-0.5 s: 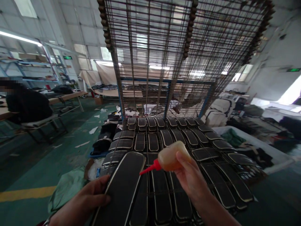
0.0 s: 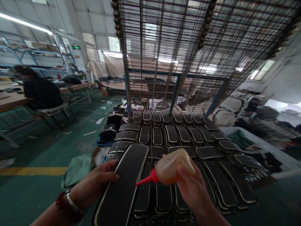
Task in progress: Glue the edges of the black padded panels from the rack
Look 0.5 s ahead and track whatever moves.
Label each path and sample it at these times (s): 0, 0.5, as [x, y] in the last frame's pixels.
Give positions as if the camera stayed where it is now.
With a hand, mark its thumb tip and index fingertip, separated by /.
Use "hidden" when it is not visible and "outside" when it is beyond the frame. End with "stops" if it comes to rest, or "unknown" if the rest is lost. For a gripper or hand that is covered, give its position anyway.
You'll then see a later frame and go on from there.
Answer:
glue squeeze bottle with red nozzle: [172, 168] [167, 181]
black padded panel with pale edging: [123, 185] [120, 180]
left hand: [123, 178]/[130, 167] [121, 170]/[125, 159]
right hand: [179, 164]/[177, 155] [174, 181]/[171, 166]

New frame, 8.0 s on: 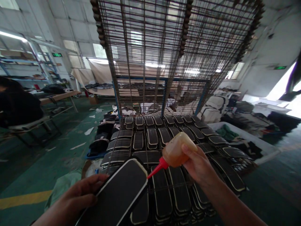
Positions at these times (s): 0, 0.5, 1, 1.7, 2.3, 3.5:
glue squeeze bottle with red nozzle: [177, 151] [173, 150] [164, 163] [156, 177] [165, 164] [160, 151]
black padded panel with pale edging: [115, 196] [120, 191] [115, 192] [110, 182] [115, 171] [114, 166]
left hand: [101, 199]/[111, 180] [109, 194]/[112, 176] [111, 185]/[112, 170] [104, 173]/[104, 161] [101, 176]/[96, 173] [109, 175]/[104, 171]
right hand: [182, 144]/[179, 143] [177, 144]/[176, 146] [169, 157]/[168, 155] [163, 176]/[160, 162] [171, 162]/[169, 153] [167, 145]/[165, 144]

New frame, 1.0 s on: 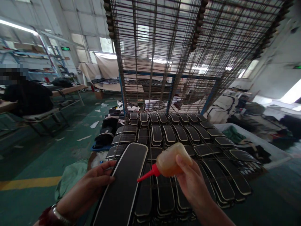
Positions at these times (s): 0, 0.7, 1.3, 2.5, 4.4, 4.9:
glue squeeze bottle with red nozzle: [171, 161] [164, 175] [173, 162] [168, 148] hidden [183, 139]
black padded panel with pale edging: [122, 185] [117, 175] [121, 165] [120, 160] hidden hidden
left hand: [119, 178]/[119, 164] [111, 166]/[111, 155] [108, 168]/[104, 165] [116, 168]/[111, 163] [127, 186]/[134, 173] [124, 194]/[133, 177]
right hand: [177, 155]/[176, 154] [171, 174]/[167, 159] [180, 160]/[177, 152] [176, 143]/[172, 142] unknown

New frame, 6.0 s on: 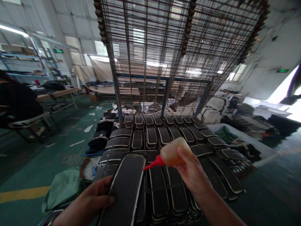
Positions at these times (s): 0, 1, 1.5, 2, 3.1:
glue squeeze bottle with red nozzle: [174, 153] [167, 198] [160, 192] [151, 160] [231, 186]
black padded panel with pale edging: [123, 191] [110, 206] [112, 187] [128, 199] [127, 159]
left hand: [118, 199]/[130, 176] [112, 189]/[115, 178] [107, 178]/[104, 174] [123, 194]/[127, 181] [123, 155]/[123, 152]
right hand: [180, 148]/[177, 146] [175, 198]/[171, 178] [168, 188]/[165, 176] [154, 158]/[157, 152] [229, 184]/[228, 176]

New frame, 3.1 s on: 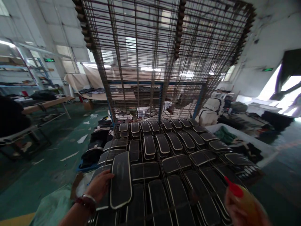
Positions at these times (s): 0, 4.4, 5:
glue squeeze bottle with red nozzle: [245, 204] [222, 161] [200, 160]
black padded panel with pale edging: [121, 179] [136, 146] [136, 146]
black padded panel with pale edging: hidden [159, 206] [148, 222]
left hand: [117, 175]/[117, 171] [143, 198]/[148, 186] [134, 219]/[148, 209]
right hand: [243, 203]/[239, 190] [236, 158]/[222, 152] [207, 155]/[200, 151]

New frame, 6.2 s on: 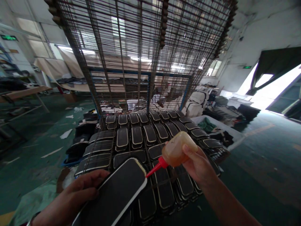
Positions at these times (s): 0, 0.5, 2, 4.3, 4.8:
glue squeeze bottle with red nozzle: [178, 149] [173, 149] [158, 174] [152, 183] [139, 186]
black padded panel with pale edging: [114, 195] [115, 191] [99, 183] hidden [121, 170]
left hand: [104, 193]/[114, 180] [108, 190]/[112, 175] [81, 184]/[72, 182] unknown
right hand: [183, 144]/[178, 141] [178, 143]/[176, 144] [165, 175]/[161, 159] [156, 179]/[153, 174] [147, 179]/[142, 174]

